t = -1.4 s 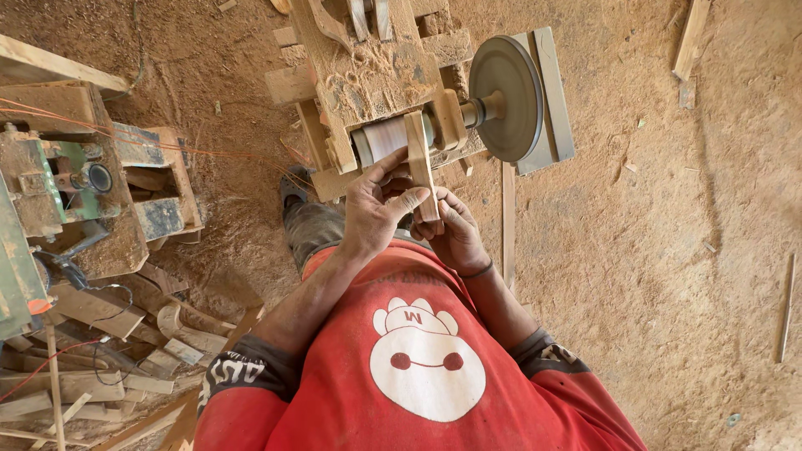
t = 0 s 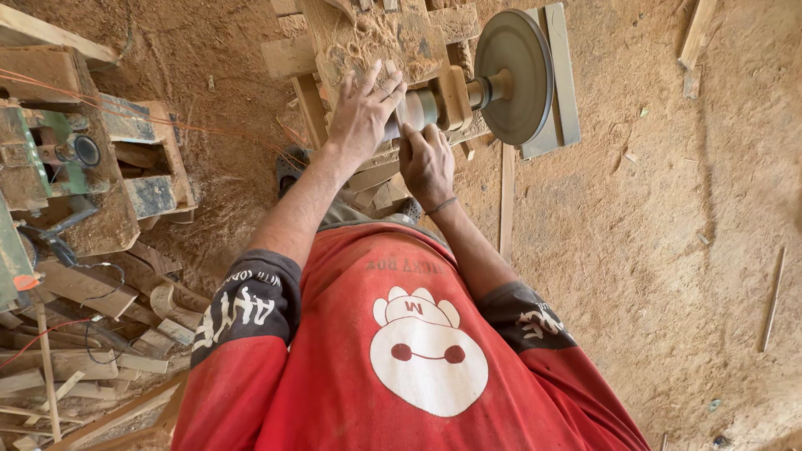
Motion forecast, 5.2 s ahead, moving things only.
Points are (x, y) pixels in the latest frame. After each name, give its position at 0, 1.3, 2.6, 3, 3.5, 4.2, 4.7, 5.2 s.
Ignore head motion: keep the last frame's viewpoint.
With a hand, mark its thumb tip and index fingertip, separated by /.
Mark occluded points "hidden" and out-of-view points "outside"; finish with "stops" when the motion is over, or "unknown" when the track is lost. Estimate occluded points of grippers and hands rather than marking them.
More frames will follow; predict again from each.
curved pale wooden piece: (397, 105) (399, 136) (425, 156) (426, 156) (412, 133) (396, 109) (396, 130) (398, 140)
left hand: (403, 129)/(403, 82) (373, 143)/(401, 125) (416, 161)/(420, 136) (410, 154)/(422, 133) (380, 140)/(386, 113) (371, 125)/(393, 90) (372, 133)/(392, 112) (369, 149)/(392, 123)
right hand: (402, 135)/(405, 128) (402, 175)/(403, 161) (445, 185)/(425, 186) (459, 193)/(433, 186) (427, 166)/(426, 152) (401, 148)/(400, 122) (404, 162)/(402, 146) (404, 175)/(404, 152)

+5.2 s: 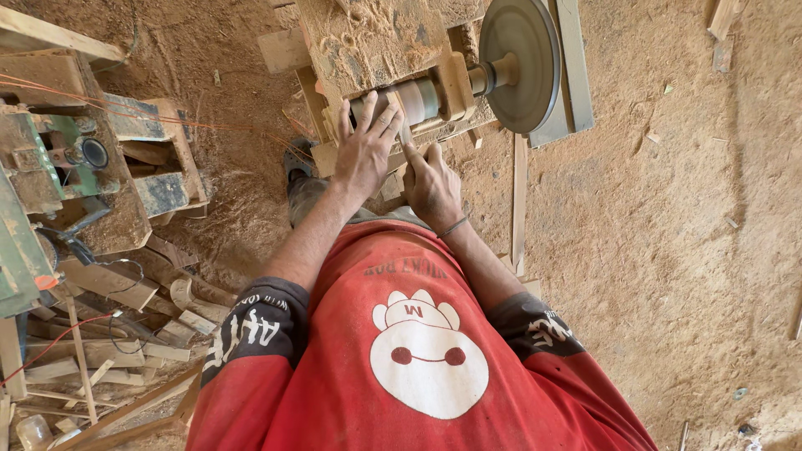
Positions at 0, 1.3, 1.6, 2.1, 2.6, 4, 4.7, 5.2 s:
curved pale wooden piece: (402, 130) (407, 140) (407, 140) (422, 158) (429, 144) (410, 125) (402, 107) (405, 124)
left hand: (374, 141)/(396, 113) (381, 158)/(405, 123) (382, 157)/(405, 125) (399, 168)/(388, 134) (412, 138)/(421, 122) (399, 143)/(377, 109) (373, 119)/(399, 86) (378, 122)/(399, 101)
right hand: (409, 166)/(408, 143) (409, 174)/(406, 146) (409, 173)/(405, 143) (433, 195)/(429, 174) (455, 181)/(438, 183) (430, 157)/(422, 139) (408, 145)/(406, 129) (410, 156)/(412, 146)

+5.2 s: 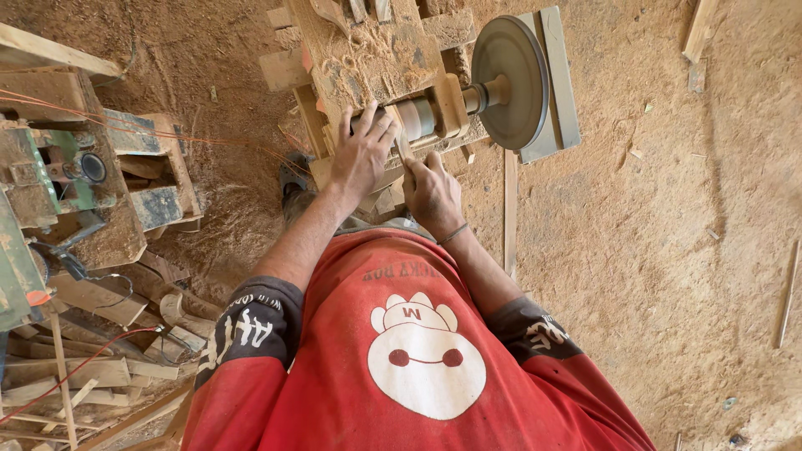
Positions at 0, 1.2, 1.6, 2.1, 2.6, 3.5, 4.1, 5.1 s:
curved pale wooden piece: (401, 140) (409, 144) (393, 140) (429, 146) (407, 131) (421, 127) (441, 24) hidden
left hand: (374, 139)/(395, 119) (395, 169)/(397, 138) (385, 101)/(399, 106) (421, 130)/(436, 115) (385, 51)/(409, 58) (415, 182)/(416, 149) (385, 181)/(377, 149) (364, 231)/(344, 216)
right hand: (406, 172)/(408, 162) (413, 178)/(413, 165) (414, 170)/(398, 161) (451, 173)/(433, 170) (422, 176)/(449, 154) (421, 182)/(404, 188) (429, 56)/(434, 70) (367, 214)/(356, 205)

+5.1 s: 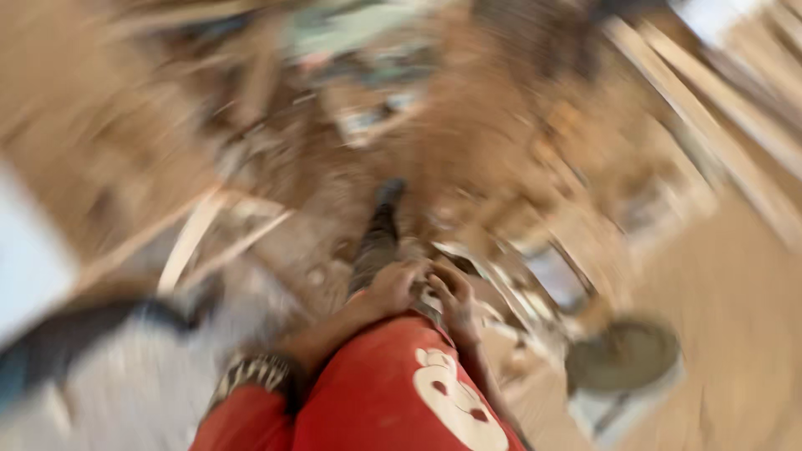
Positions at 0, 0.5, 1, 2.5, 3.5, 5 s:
curved brown wooden piece: hidden (167, 161) (288, 181) (512, 280) stops
left hand: (422, 280)/(428, 258) (208, 179)/(188, 178) (307, 197)/(294, 188) (511, 250)/(532, 264) (504, 255)/(530, 273) (496, 263)/(525, 278)
right hand: (438, 277)/(437, 265) (458, 226)/(455, 219) (417, 232)/(416, 219) (492, 288)/(504, 293) (498, 280)/(507, 290) (497, 278)/(505, 290)

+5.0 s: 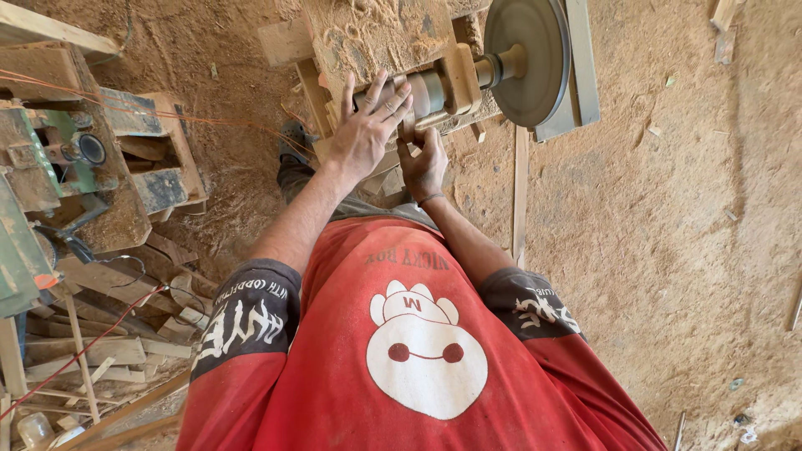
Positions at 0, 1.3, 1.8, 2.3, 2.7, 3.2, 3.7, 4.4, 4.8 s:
curved brown wooden piece: (405, 113) (406, 119) (407, 119) (400, 96) (398, 90) (400, 95) (406, 105) (402, 99) (400, 90)
left hand: (382, 122)/(410, 98) (380, 111)/(405, 94) (378, 117)/(406, 97) (371, 94)/(402, 65) (367, 85)/(399, 52) (372, 91)/(404, 60) (384, 111)/(411, 82) (374, 101)/(400, 74) (373, 93)/(401, 60)
right hand: (396, 133)/(413, 131) (402, 149)/(417, 145) (405, 150)/(419, 148) (394, 127)/(408, 125) (395, 121)/(408, 117) (393, 124)/(408, 123) (397, 131)/(413, 127) (400, 133)/(413, 131) (397, 123)/(411, 120)

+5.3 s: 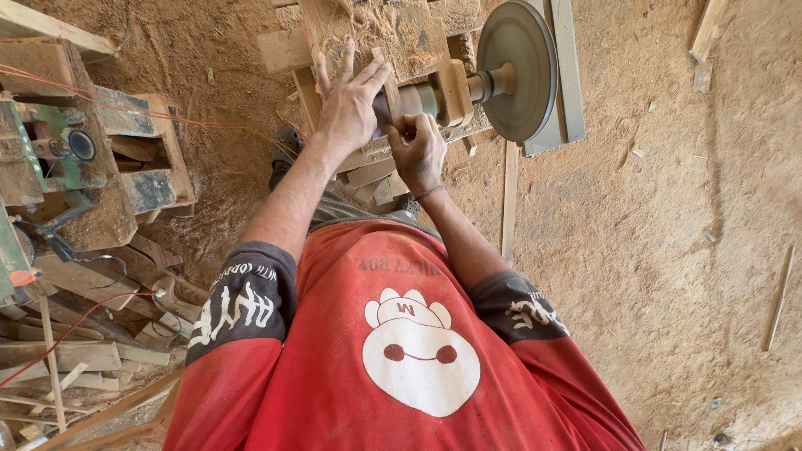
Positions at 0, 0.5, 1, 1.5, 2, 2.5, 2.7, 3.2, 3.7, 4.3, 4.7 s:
curved brown wooden piece: (391, 93) (398, 107) (402, 113) (396, 102) (402, 113) (425, 131) (439, 145) (439, 147) (406, 107) (396, 106) (397, 107)
left hand: (364, 92)/(388, 58) (369, 111)/(398, 78) (375, 121)/(405, 90) (370, 99)/(397, 66) (375, 119)/(405, 89) (395, 171)/(400, 136) (412, 192)/(407, 162) (426, 210)/(428, 180) (370, 104)/(394, 76) stops
right hand: (389, 123)/(401, 121) (390, 133)/(405, 133) (391, 137)/(405, 136) (392, 129)/(406, 128) (391, 136)/(405, 135) (407, 161)/(418, 161) (444, 174)/(433, 169) (452, 176)/(430, 170) (404, 140)/(415, 137) (394, 133)/(405, 130) (393, 134)/(406, 132)

